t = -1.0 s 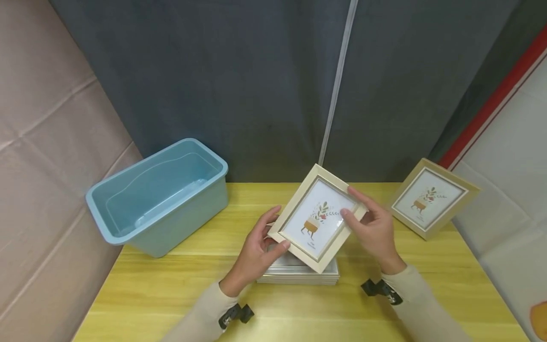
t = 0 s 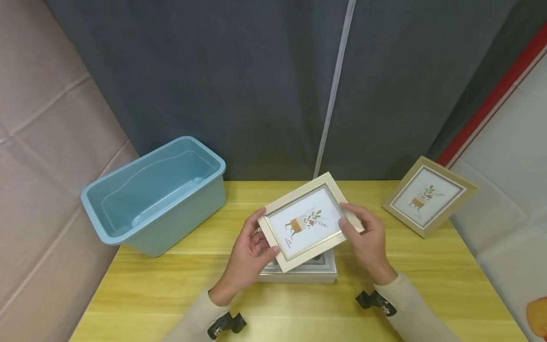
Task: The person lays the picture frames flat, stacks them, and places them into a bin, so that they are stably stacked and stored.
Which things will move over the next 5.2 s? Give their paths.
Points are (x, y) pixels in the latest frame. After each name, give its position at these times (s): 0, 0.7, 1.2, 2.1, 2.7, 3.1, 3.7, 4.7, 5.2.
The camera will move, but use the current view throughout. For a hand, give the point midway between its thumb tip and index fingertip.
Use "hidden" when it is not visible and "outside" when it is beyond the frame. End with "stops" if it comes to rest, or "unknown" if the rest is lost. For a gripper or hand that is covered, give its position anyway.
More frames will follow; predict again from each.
cream picture frame: (306, 222) (300, 232) (298, 241) stops
left hand: (271, 230) (261, 227) (261, 233) stops
right hand: (341, 215) (334, 228) (331, 235) (326, 240) (337, 231) (362, 214) (400, 185) (461, 174) (454, 184)

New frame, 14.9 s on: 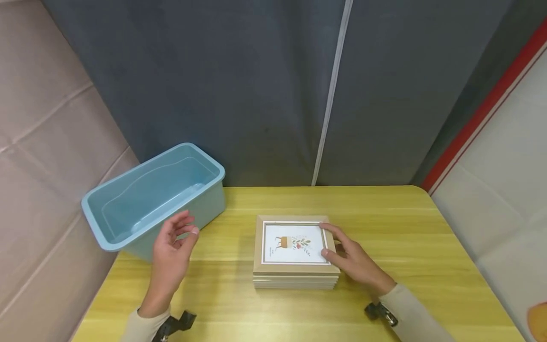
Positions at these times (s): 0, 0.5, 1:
left hand: (190, 221) (129, 224) (104, 226)

